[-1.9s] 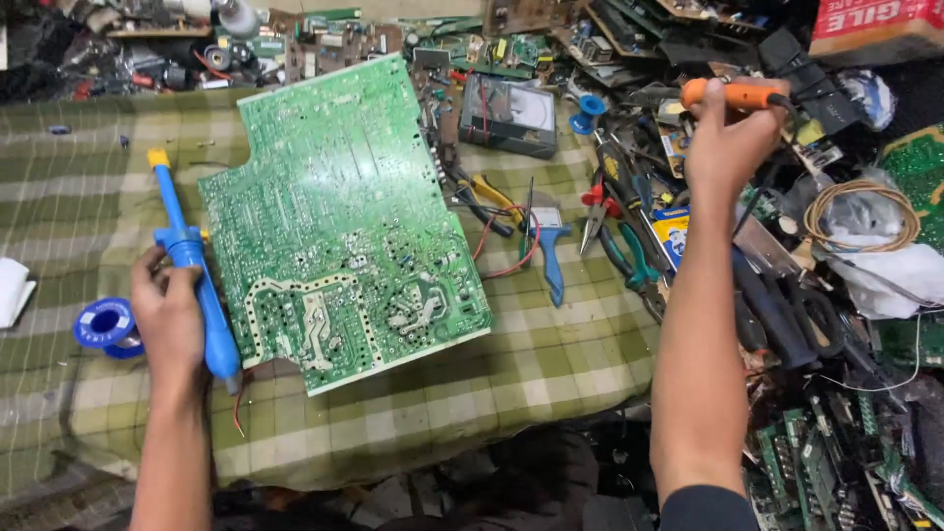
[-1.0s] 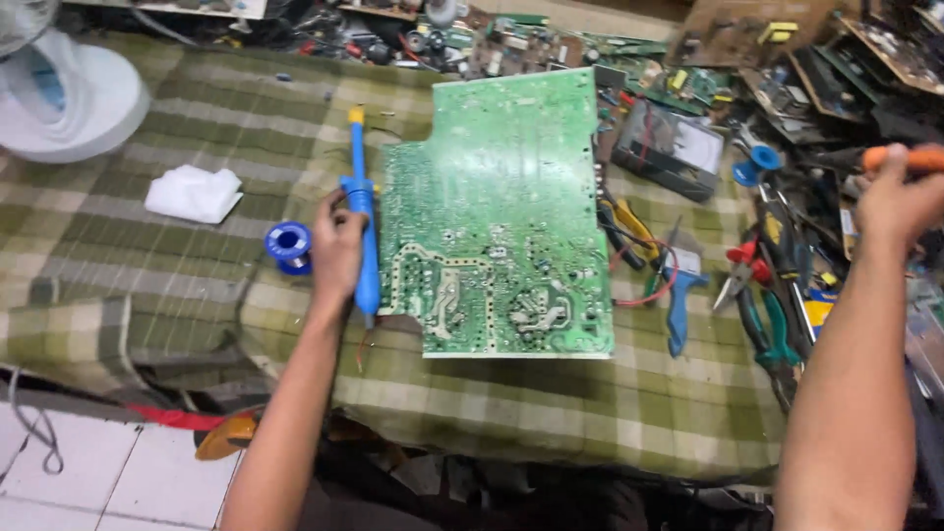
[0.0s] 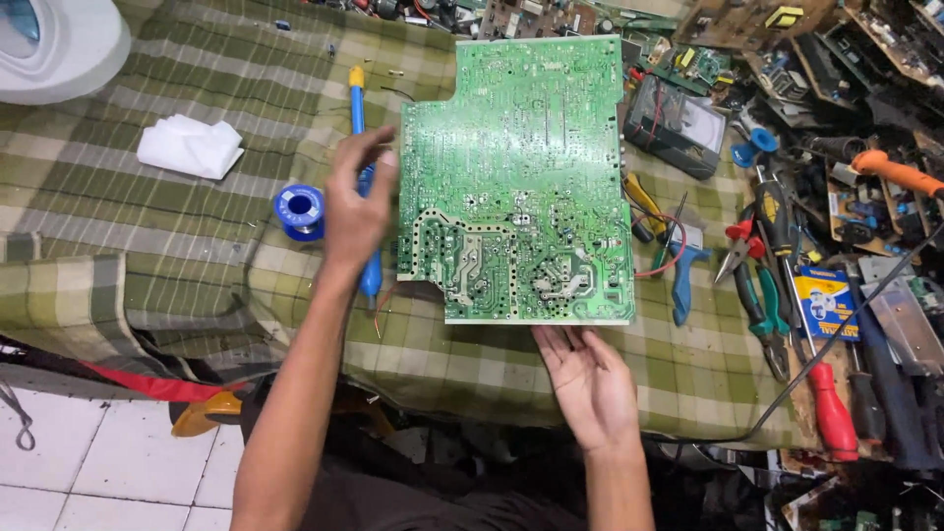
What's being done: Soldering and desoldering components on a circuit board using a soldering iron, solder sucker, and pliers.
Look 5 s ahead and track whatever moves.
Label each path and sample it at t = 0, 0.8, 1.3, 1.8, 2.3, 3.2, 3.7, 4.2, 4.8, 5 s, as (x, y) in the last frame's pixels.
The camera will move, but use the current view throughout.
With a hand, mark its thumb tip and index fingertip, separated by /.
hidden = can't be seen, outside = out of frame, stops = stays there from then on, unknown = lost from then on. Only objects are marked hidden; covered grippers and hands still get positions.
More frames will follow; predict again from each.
left hand: (392, 153)/(393, 128) (536, 330)/(535, 261) (539, 324)/(533, 258) (536, 322)/(523, 262) (528, 322)/(518, 267) (530, 322)/(521, 271) (533, 317)/(515, 283) (527, 304)/(506, 294) (526, 314)/(513, 290) (528, 319)/(512, 291)
right hand: (583, 331)/(577, 324) (570, 306)/(560, 272) (579, 291)/(567, 265) (572, 299)/(558, 271) (559, 309)/(559, 276) (573, 294)/(551, 272) (571, 302)/(565, 275) (569, 288)/(547, 261) (571, 290)/(549, 264) (562, 307)/(559, 279)

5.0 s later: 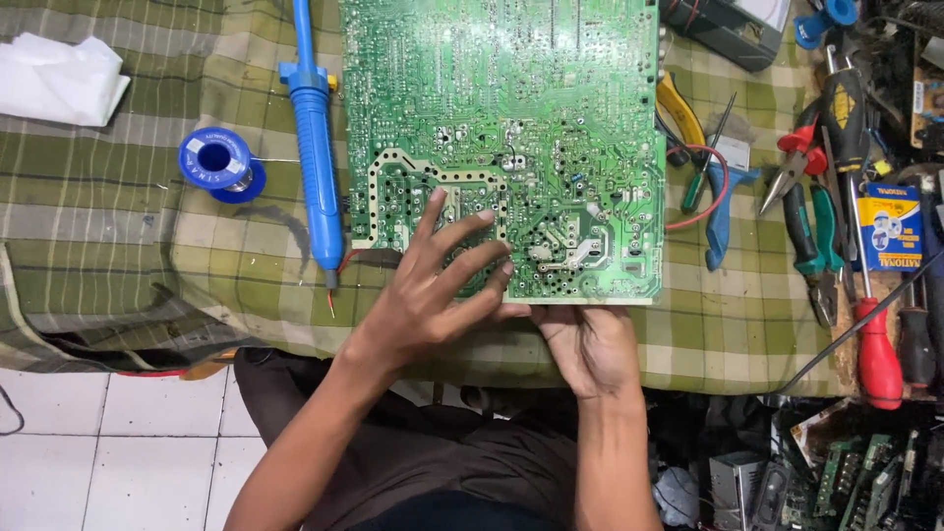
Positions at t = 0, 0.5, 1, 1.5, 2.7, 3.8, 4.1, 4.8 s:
orange-handled soldering iron: outside outside outside outside outside outside outside (722, 417)
large green circuit board: (509, 99) (507, 100) (511, 98) (523, 104) (522, 132) (522, 135) (512, 129) (506, 114)
left hand: (530, 308)/(507, 274) (525, 306)/(505, 279) (527, 314)/(510, 279) (537, 315)/(516, 284) (574, 307)/(584, 280) (579, 289)/(580, 295) (582, 307)/(579, 297) (578, 316)/(574, 313)
right hand: (573, 278)/(568, 238) (587, 264)/(558, 226) (579, 284)/(563, 245) (590, 294)/(580, 255) (669, 335)/(655, 341) unknown

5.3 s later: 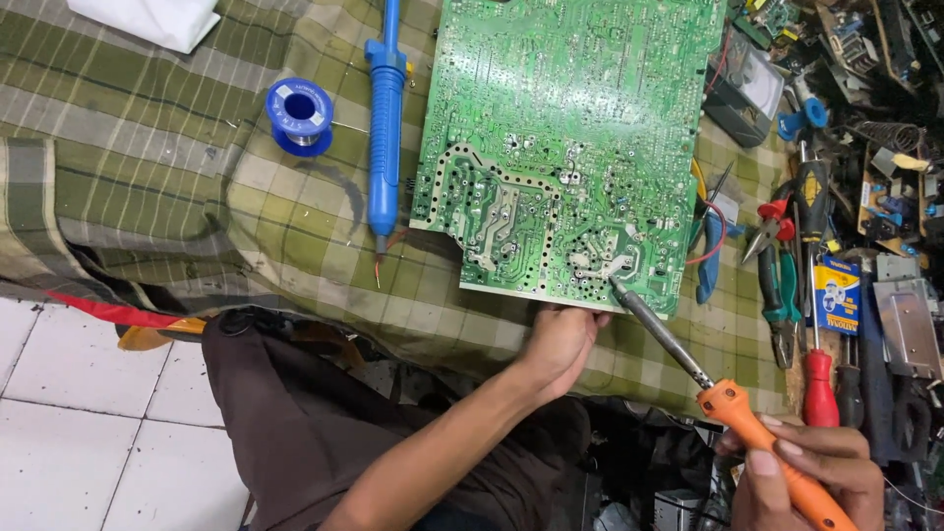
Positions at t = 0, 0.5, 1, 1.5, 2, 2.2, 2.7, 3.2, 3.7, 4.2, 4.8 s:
orange-handled soldering iron: (724, 401) (719, 401) (730, 394) (738, 385) (743, 384) (746, 387) (721, 391) (713, 394) (713, 398) (709, 405) (693, 417)
left hand: (596, 323)/(602, 308) (592, 329)/(604, 335) (594, 336)/(581, 349) (600, 322)/(590, 343) (589, 317)/(562, 329) (593, 322)/(560, 343) (594, 320)/(563, 345) (597, 319)/(573, 351) (596, 320)/(566, 341) (597, 322)/(582, 347) (597, 322)/(572, 349)
right hand: (764, 440)/(784, 458) (755, 441)/(780, 455) (766, 433)/(791, 452) (776, 421)/(797, 440) (785, 423)/(803, 438) (787, 425)/(805, 437) (760, 436)/(780, 445) (751, 440)/(773, 449) (743, 443)/(766, 451) (731, 443)/(744, 452) (712, 456)/(721, 463)

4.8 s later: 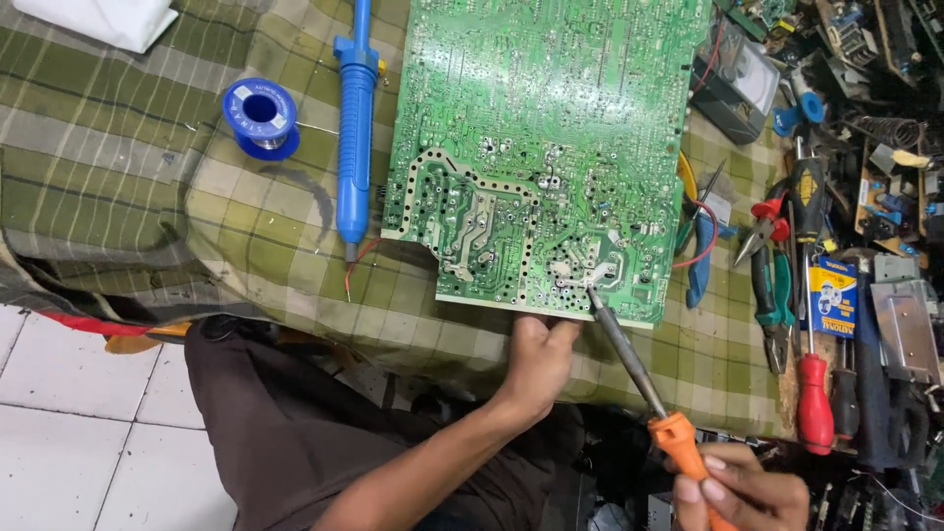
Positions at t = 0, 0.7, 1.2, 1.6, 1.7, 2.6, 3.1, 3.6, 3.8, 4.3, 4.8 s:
orange-handled soldering iron: (673, 434) (707, 417) (708, 414) (705, 407) (705, 407) (701, 405) (703, 405) (790, 396) (848, 385) outside outside
small red capacitor: hidden hidden hidden hidden hidden hidden hidden (562, 361) (543, 348) (377, 254) (404, 262)
left hand: (578, 328)/(551, 358) (572, 336)/(555, 346) (563, 340)/(552, 334) (559, 338)/(545, 343) (563, 340)/(548, 343) (575, 329)/(550, 347) (570, 343)/(556, 344) (568, 373)/(557, 361) (546, 363)/(536, 349) (372, 261)/(342, 262) (408, 272)/(377, 271)
right hand: (693, 474)/(702, 481) (745, 450)/(763, 472) (743, 454)/(757, 473) (740, 447)/(758, 462) (740, 445)/(759, 460) (734, 442)/(756, 460) (737, 443)/(759, 456) (831, 453)/(825, 452) (910, 457)/(881, 448) outside outside

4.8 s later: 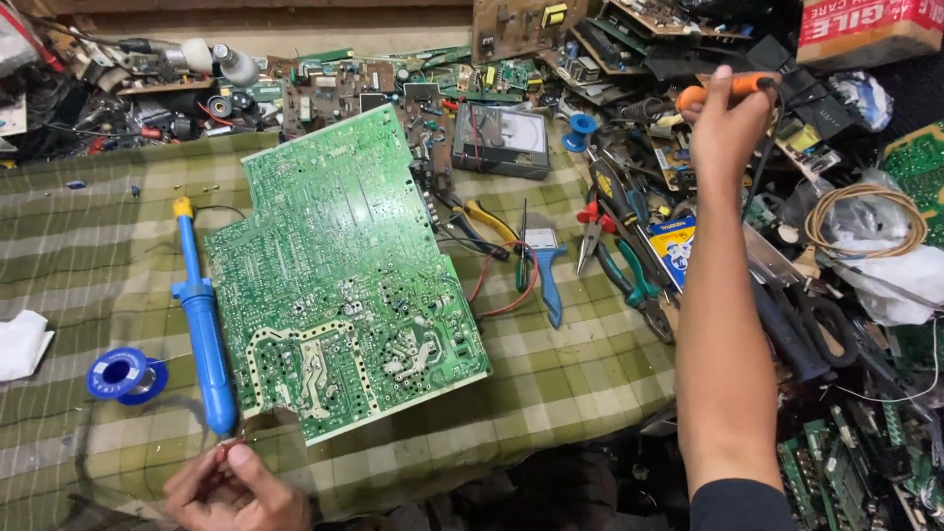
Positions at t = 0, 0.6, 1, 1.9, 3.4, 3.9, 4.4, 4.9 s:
orange-handled soldering iron: (693, 99) (662, 105) (664, 120) hidden hidden hidden hidden hidden
red-handled needle-nose pliers: (594, 224) (594, 224) (594, 224) (609, 205) (544, 363) (489, 452) stops
small red capacitor: (232, 444) (236, 448) (241, 445) (230, 516) (313, 410) (348, 433) (360, 434) (361, 434)
left hand: (234, 452)/(211, 463) (241, 454)/(225, 462) (244, 454)/(230, 457) (239, 528)/(234, 521) (323, 417)/(296, 414) (358, 436)/(327, 436) (368, 439)/(339, 439) (370, 437)/(341, 438)
right hand: (722, 72)/(720, 81) (681, 84)/(693, 84) (652, 144)/(650, 135) (613, 217)/(607, 192) (475, 396)/(517, 414) (424, 490)/(461, 486) stops

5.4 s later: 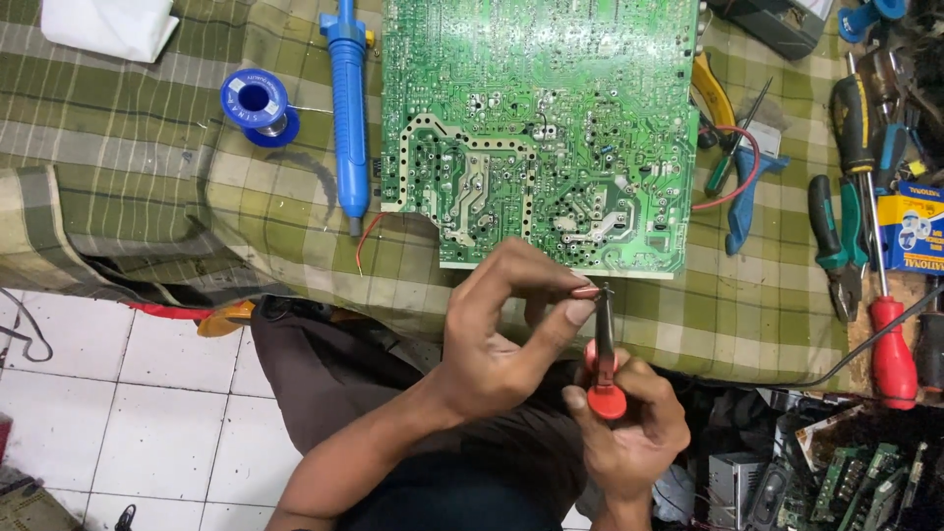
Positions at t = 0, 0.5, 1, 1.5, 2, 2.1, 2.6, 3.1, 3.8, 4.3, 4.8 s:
red-handled needle-nose pliers: (605, 358) (613, 362) (614, 369) (609, 368) (602, 376) (608, 379) (603, 377) (603, 383) (605, 381) (631, 404) (632, 412)
small red capacitor: (586, 292) (588, 302) (581, 303) (582, 302) (584, 299) (581, 303) (565, 296) (573, 305) (594, 309) (628, 321) (638, 327)
left hand: (582, 306)/(575, 289) (586, 313)/(570, 297) (578, 309)/(560, 298) (580, 310)/(565, 299) (577, 312)/(570, 298) (576, 316)/(565, 300) (562, 316)/(548, 296) (577, 325)/(562, 303) (588, 319)/(580, 295) (617, 344)/(629, 341) (621, 352)/(638, 350)
right hand: (572, 392)/(604, 393) (576, 388)/(618, 391) (577, 398)/(618, 398) (573, 393)/(612, 395) (573, 408)/(602, 407) (578, 411)/(612, 410) (570, 415)/(610, 412) (570, 417)/(607, 420) (575, 412)/(607, 414) (598, 433)/(633, 431) (600, 437)/(634, 436)

